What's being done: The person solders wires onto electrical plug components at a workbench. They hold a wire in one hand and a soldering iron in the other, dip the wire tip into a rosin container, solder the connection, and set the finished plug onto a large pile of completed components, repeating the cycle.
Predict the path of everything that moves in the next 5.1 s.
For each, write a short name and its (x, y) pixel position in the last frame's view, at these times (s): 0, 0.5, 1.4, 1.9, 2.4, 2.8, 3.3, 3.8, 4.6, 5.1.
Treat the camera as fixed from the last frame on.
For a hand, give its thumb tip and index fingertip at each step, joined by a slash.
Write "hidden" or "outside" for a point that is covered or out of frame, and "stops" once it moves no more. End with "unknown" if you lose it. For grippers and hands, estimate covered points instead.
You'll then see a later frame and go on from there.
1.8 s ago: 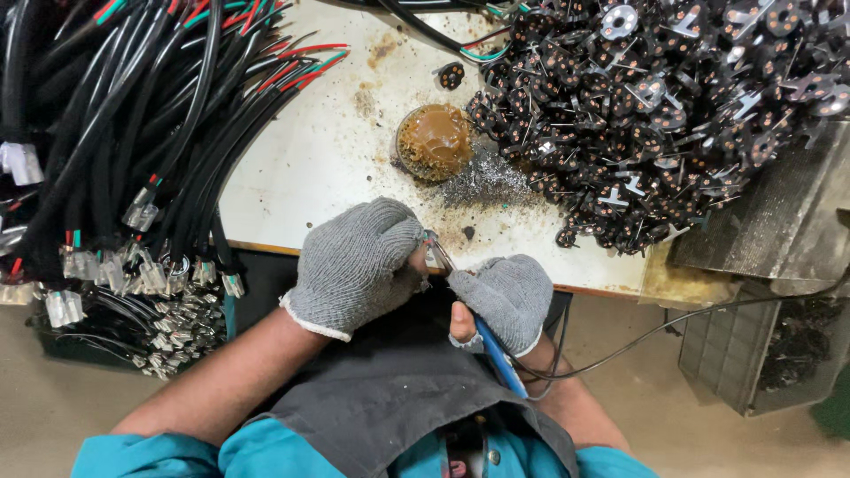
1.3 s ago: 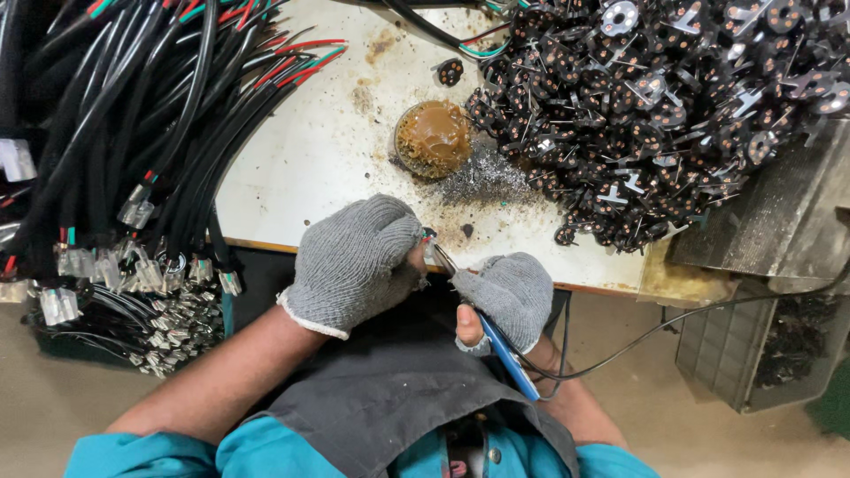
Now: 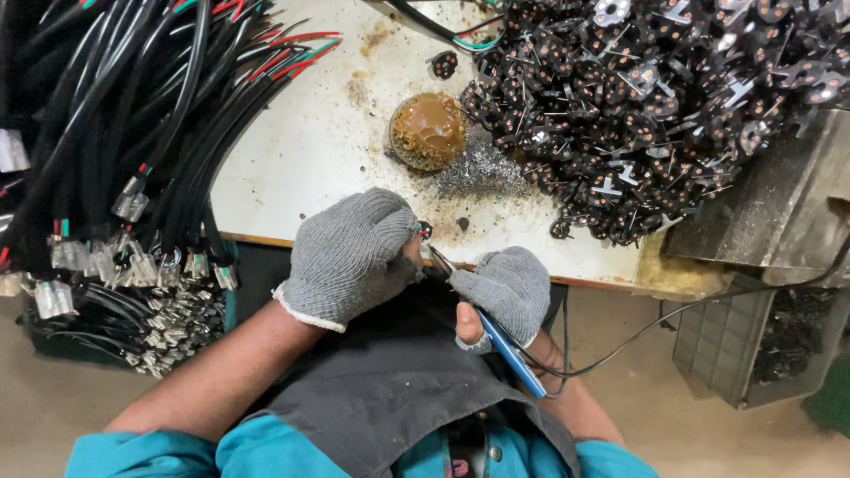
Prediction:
blue-handled soldering iron: (487, 323) (498, 326) (504, 260) (505, 264) (519, 262) (499, 266) (497, 325) (497, 324) (489, 254) (468, 264)
black cable with round plug attached: (424, 231) (422, 231) (423, 229) (424, 230) (424, 229) (424, 230) (425, 230) (426, 230) (425, 235) (390, 234)
left hand: (417, 235)/(403, 232) (418, 234)/(408, 233) (412, 234)/(404, 230) (414, 236)/(405, 232) (414, 231)/(406, 230) (414, 232)/(406, 230) (418, 235)/(411, 228) (418, 234)/(409, 229) (413, 231)/(403, 231) (378, 255)/(378, 223)
right hand: (458, 301)/(453, 280) (463, 311)/(462, 289) (459, 232)/(482, 220) (451, 249)/(449, 237) (467, 252)/(470, 243) (453, 249)/(493, 235) (458, 302)/(456, 281) (455, 304)/(455, 279) (444, 248)/(477, 222) (430, 239)/(427, 224)

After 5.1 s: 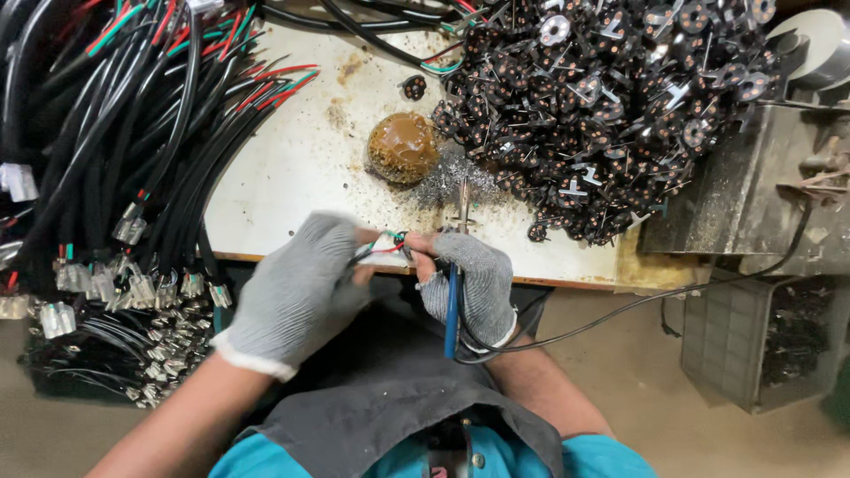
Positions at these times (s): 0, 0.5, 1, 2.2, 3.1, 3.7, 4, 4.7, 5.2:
blue-handled soldering iron: (456, 274) (488, 272) (563, 273) (488, 253) (441, 282) (475, 253) (511, 259) (483, 248) (468, 250)
round black plug contact disc: hidden hidden (529, 233) (420, 256) (386, 228) (424, 231) (446, 232) (412, 235) (412, 236)
left hand: (367, 268)/(366, 238) (426, 101)/outside (386, 312)/(385, 296) (389, 268)/(406, 251) (391, 237)/(387, 221) (382, 246)/(391, 237) (418, 253)/(412, 241) (360, 218)/(358, 211) (228, 177)/(198, 166)
right hand: (418, 252)/(413, 237) (440, 249)/(448, 240) (533, 247)/(543, 234) (421, 252)/(476, 236) (414, 271)/(426, 244) (444, 237)/(465, 220) (452, 241)/(489, 233) (430, 233)/(458, 230) (417, 238)/(444, 235)

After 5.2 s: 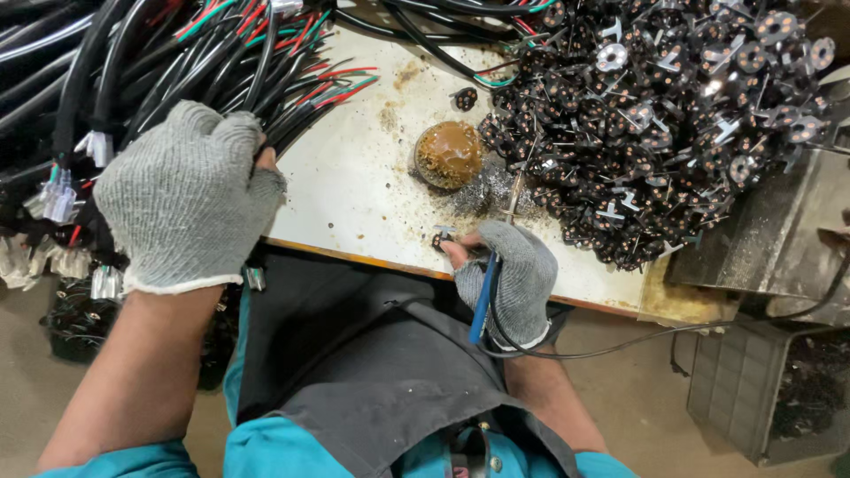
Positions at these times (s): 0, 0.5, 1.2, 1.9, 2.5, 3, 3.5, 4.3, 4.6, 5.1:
blue-handled soldering iron: (494, 262) (521, 282) (525, 298) (523, 315) (522, 277) (521, 290) (505, 271) (484, 266) (510, 272) (493, 323)
black cable with red and green wires: hidden (383, 264) (427, 292) (414, 280) (420, 259) (413, 263) (370, 166) (378, 163) (397, 246) (414, 250)
left hand: (277, 166)/(253, 152) (367, 283)/(354, 272) (448, 311)/(447, 285) (435, 292)/(433, 286) (440, 268)/(435, 261) (440, 274)/(428, 268) (401, 167)/(388, 169) (410, 161)/(396, 162) (412, 250)/(408, 246) (423, 253)/(417, 247)
right hand: (444, 245)/(472, 244) (450, 271)/(485, 254) (448, 296)/(460, 281) (451, 294)/(461, 289) (458, 274)/(506, 251) (451, 276)/(478, 265) (461, 244)/(473, 245) (433, 253)/(459, 242) (452, 267)/(469, 242) (459, 300)/(472, 279)

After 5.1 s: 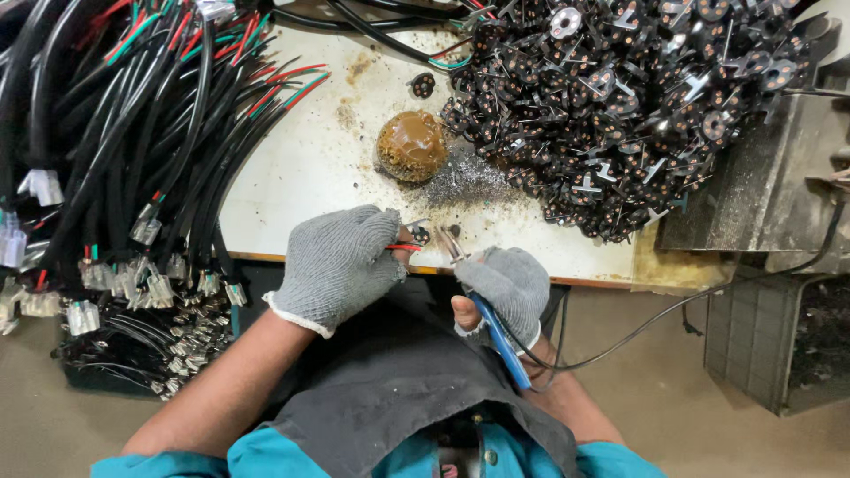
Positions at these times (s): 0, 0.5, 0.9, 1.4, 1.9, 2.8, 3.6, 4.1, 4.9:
blue-handled soldering iron: (483, 311) (482, 320) (484, 322) (476, 330) (480, 324) (477, 331) (485, 326) (477, 335) (497, 297)
left hand: (406, 248)/(399, 242) (405, 257)/(399, 248) (403, 262)/(402, 252) (409, 270)/(402, 252) (406, 266)/(399, 249) (407, 266)/(403, 247) (409, 264)/(401, 248) (411, 268)/(406, 246) (417, 256)/(408, 242)
right hand: (447, 291)/(458, 269) (454, 301)/(455, 277) (455, 305)/(455, 284) (461, 316)/(450, 291) (458, 306)/(453, 287) (454, 303)/(447, 290) (460, 307)/(457, 285) (450, 311)/(444, 295) (455, 296)/(478, 276)

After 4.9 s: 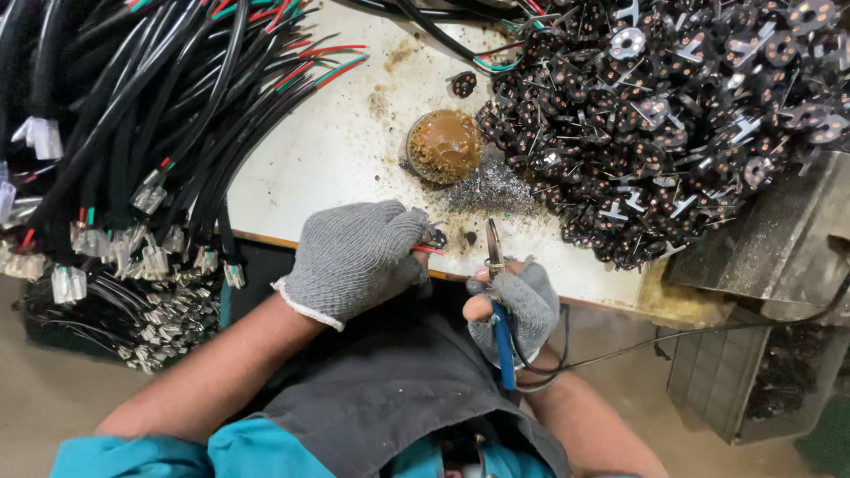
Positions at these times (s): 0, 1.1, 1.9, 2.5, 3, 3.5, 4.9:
blue-handled soldering iron: (501, 308) (497, 266) (521, 287) (515, 283) (514, 290) (515, 286) (500, 295)
black cable with red and green wires: (420, 247) (420, 249) (420, 250) (417, 262) (416, 260) (419, 259) (393, 262)
round black plug contact disc: (436, 238) (432, 236) (443, 233) (447, 234) (443, 221) (443, 228) (440, 250)
left hand: (424, 255)/(417, 240) (420, 252)/(415, 239) (418, 259)/(409, 250) (416, 284)/(418, 268) (431, 284)/(425, 268) (432, 281)/(420, 272) (406, 287)/(397, 281)
right hand: (459, 302)/(482, 284) (454, 252)/(487, 230) (449, 266)/(463, 247) (450, 278)/(507, 257) (452, 272)/(469, 267) (449, 268)/(464, 263) (432, 271)/(460, 242)

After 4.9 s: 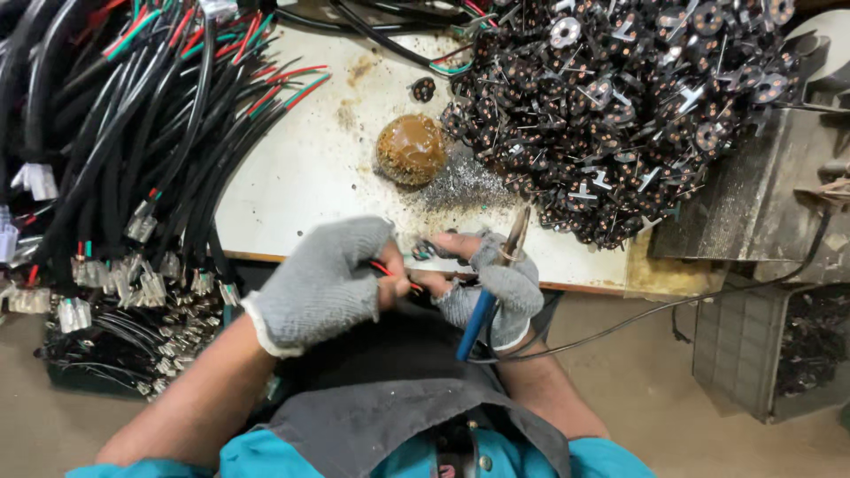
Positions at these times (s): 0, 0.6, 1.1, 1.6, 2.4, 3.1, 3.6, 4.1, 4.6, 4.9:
blue-handled soldering iron: (490, 288) (467, 265) (462, 274) (464, 274) (469, 333) (472, 328) stops
black cable with red and green wires: (382, 267) (398, 246) (401, 248) (404, 246) (414, 250) stops
left hand: (397, 290)/(388, 285) (404, 261)/(392, 252) (401, 256)/(395, 248) (409, 252)/(396, 247) (407, 267)/(405, 248) (412, 256)/(405, 247) stops
right hand: (422, 272)/(445, 241) (413, 258)/(426, 228) (414, 262)/(423, 236) (414, 266)/(427, 235) (445, 321)/(442, 293) (444, 311)/(441, 287) stops

